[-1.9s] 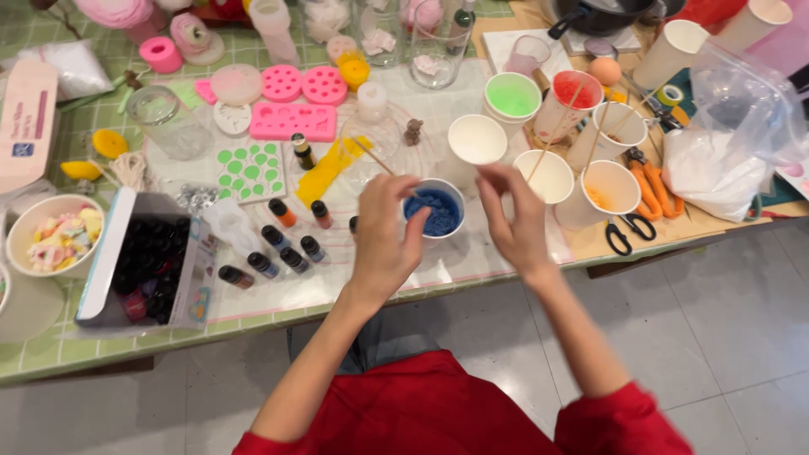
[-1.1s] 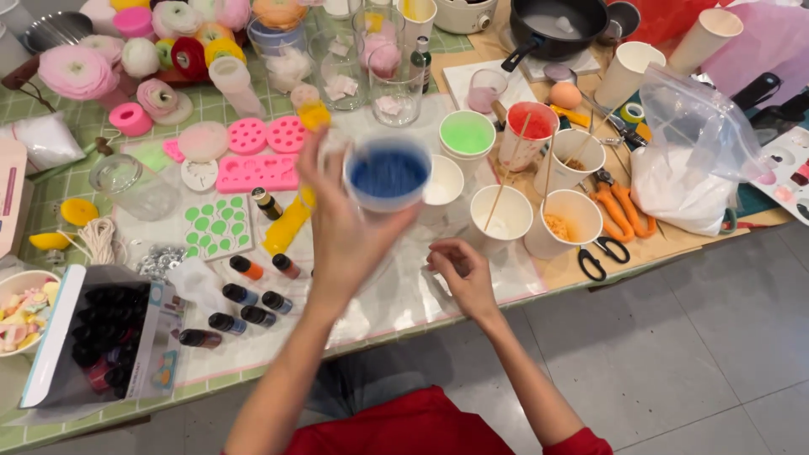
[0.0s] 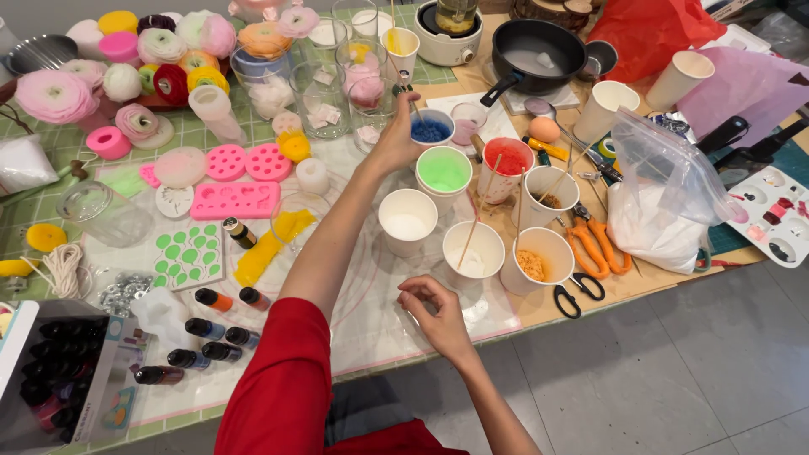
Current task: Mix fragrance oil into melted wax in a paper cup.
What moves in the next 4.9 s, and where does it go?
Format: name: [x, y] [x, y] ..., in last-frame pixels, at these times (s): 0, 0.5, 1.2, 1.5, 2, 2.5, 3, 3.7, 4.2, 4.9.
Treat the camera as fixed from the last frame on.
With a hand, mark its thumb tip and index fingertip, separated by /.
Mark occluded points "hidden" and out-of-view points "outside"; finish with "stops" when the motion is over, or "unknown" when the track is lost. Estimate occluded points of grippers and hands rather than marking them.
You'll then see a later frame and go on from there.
brown dye bottle: [158, 374] [158, 374] [158, 374] [155, 372] [115, 376] stops
dark blue dye bottle: [221, 351] [221, 351] [221, 351] [221, 351] [221, 351] [221, 351] [191, 359] [32, 393] hidden hidden
lidded box of dye bottles: [63, 373] [63, 373] [63, 373] [63, 373] [63, 373] [63, 373] [63, 373] [63, 373] [23, 385] [41, 369]
left hand: [441, 152]/[415, 95] [377, 141]/[384, 119] [77, 441]/[30, 424] [99, 423]/[50, 394] [53, 411]/[28, 395] [94, 389]/[82, 367] [133, 394]/[115, 370] outside outside [10, 399]/[13, 398]
right hand: [402, 297]/[401, 291] [401, 292]/[399, 284] [235, 352]/[236, 301] [253, 344]/[253, 299] [256, 345]/[255, 308] [259, 343]/[253, 309] stops

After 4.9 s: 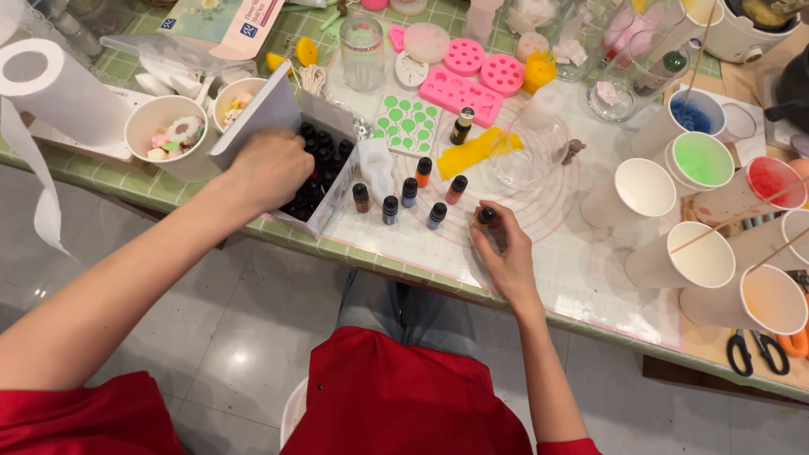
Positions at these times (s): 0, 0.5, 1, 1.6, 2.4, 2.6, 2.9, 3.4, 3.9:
paper cup of orange wax: [758, 301] [758, 301] [758, 301] [778, 301] [784, 319] [764, 311] [776, 306] [780, 296] [774, 296]
left hand: [289, 173]/[289, 173] [279, 182]/[276, 185] [269, 194]/[301, 183] [266, 191]/[303, 172] [264, 197]/[305, 170] [261, 196]/[299, 173] [277, 192]/[286, 179] [529, 276]/[545, 251] [607, 274]/[635, 263]
right hand: [472, 232]/[481, 205] [471, 235]/[481, 207] [507, 237]/[528, 211] [724, 304]/outside [723, 298]/outside [707, 299]/[800, 316] [718, 295]/outside [715, 294]/[798, 298] [709, 294]/[790, 301]

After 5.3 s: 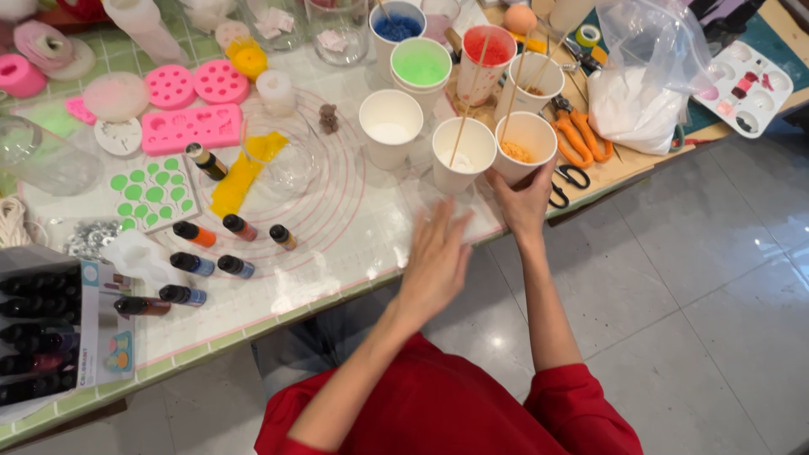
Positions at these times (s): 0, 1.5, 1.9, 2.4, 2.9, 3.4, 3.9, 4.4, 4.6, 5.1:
paper cup of orange wax: [523, 143] [539, 147] stops
paper cup of red wax: [484, 58] [484, 58] [492, 53] outside outside [459, 129] [386, 213] [373, 219] [363, 220] [380, 231]
left hand: [478, 265]/[480, 230] [455, 195]/[436, 154] [448, 180]/[446, 174] [445, 183]/[445, 180] [445, 184]/[442, 183] [445, 196]/[433, 203] [365, 265]/[366, 256] [344, 274]/[343, 266] [344, 274]/[344, 266] [346, 271]/[343, 252]
right hand: [488, 170]/[533, 142] [541, 32]/[539, 9] [495, 83]/[497, 3] [520, 27]/outside outside [455, 159]/[499, 80] [385, 240]/[413, 171] [389, 254]/[408, 169] [380, 256]/[380, 193] [359, 251]/[383, 200]

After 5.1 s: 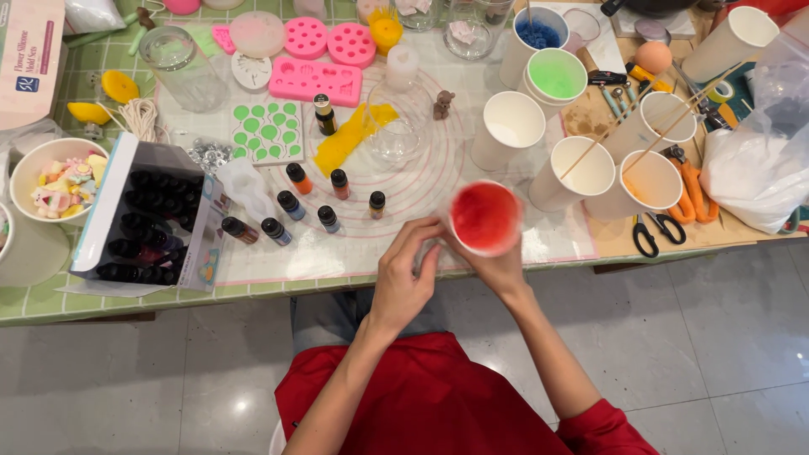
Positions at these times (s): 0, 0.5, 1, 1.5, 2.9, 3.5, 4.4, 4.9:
paper cup of red wax: [484, 219] [469, 201] [462, 203] stops
red-orange dye bottle: [340, 185] [340, 185] [340, 185] [340, 185] [441, 176] [439, 184] [431, 153] [442, 169]
black dye bottle cap: [339, 176] [339, 176] [339, 176] [339, 176] [465, 167] [468, 173] [538, 204] [534, 224]
left hand: [438, 247]/[442, 228] [413, 254]/[418, 243] [328, 181]/[326, 155] [311, 172]/[307, 147] [432, 180]/[436, 171] [424, 180]/[439, 197] [458, 165]/[456, 153] [470, 166]/[453, 170]
right hand: [446, 232]/[485, 190] [435, 228]/[469, 187] [421, 241]/[465, 182] [527, 194]/[516, 203] [455, 175]/[456, 163] [458, 193]/[457, 168] [555, 194]/[536, 186] [547, 202]/[527, 212]

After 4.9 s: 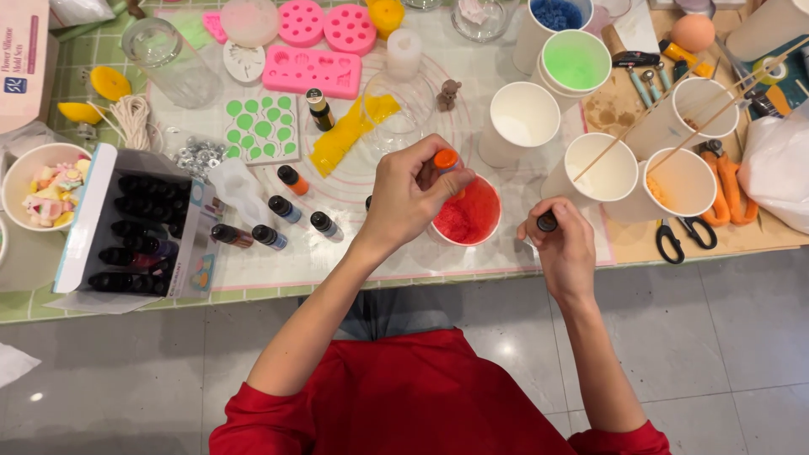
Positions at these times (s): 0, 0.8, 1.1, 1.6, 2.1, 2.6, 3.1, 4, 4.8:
red-orange dye bottle: [446, 164] [445, 168] [439, 166] [419, 172] [411, 206] [277, 145] [297, 160] [325, 182] [325, 182]
black dye bottle cap: [547, 221] [535, 216] [527, 203] [483, 181] [452, 196] [274, 124] [293, 146] [323, 179] [323, 179]
dark glass fragrance oil bottle: [320, 112] [320, 112] [320, 112] [320, 112] [320, 112] [320, 112] [321, 111] [418, 137] [426, 185]
silver bottle cap: [313, 95] [313, 95] [313, 95] [313, 95] [313, 95] [313, 95] [322, 91] [438, 122] [543, 169]
left hand: [470, 172]/[452, 175] [469, 177]/[444, 179] [463, 176]/[446, 178] [421, 174]/[429, 158] [423, 219]/[414, 197] [294, 161]/[259, 106] [342, 185]/[351, 182] [429, 162]/[437, 111] [425, 203]/[427, 166]
right hand: [560, 206]/[538, 215] [549, 208]/[528, 202] [532, 206]/[525, 190] [484, 200]/[487, 168] [490, 194]/[466, 145] [354, 125]/[325, 84] [328, 107]/[317, 91] [423, 147]/[416, 110] [534, 185]/[554, 148]

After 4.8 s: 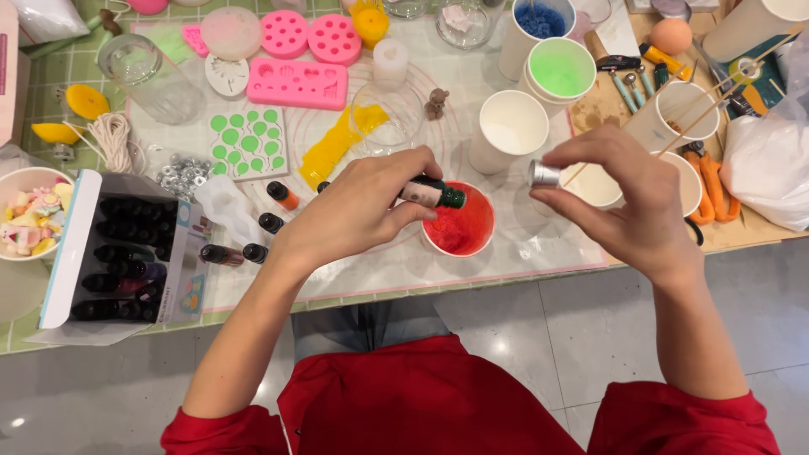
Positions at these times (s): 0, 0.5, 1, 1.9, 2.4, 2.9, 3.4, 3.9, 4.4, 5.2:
dark glass fragrance oil bottle: [430, 193] [437, 184] [449, 186] [453, 188] [451, 187] stops
silver bottle cap: [545, 174] [506, 196] [502, 198] [498, 196] [497, 197] [500, 199] stops
left hand: [429, 211]/[430, 175] [455, 215]/[451, 187] [471, 216]/[450, 194] [475, 216]/[455, 192] [473, 218]/[454, 193] [465, 207]/[456, 178] stops
right hand: [537, 190]/[556, 155] [504, 215]/[506, 186] [501, 216]/[503, 186] [499, 214]/[500, 180] [499, 215]/[500, 182] [500, 216]/[500, 183] stops

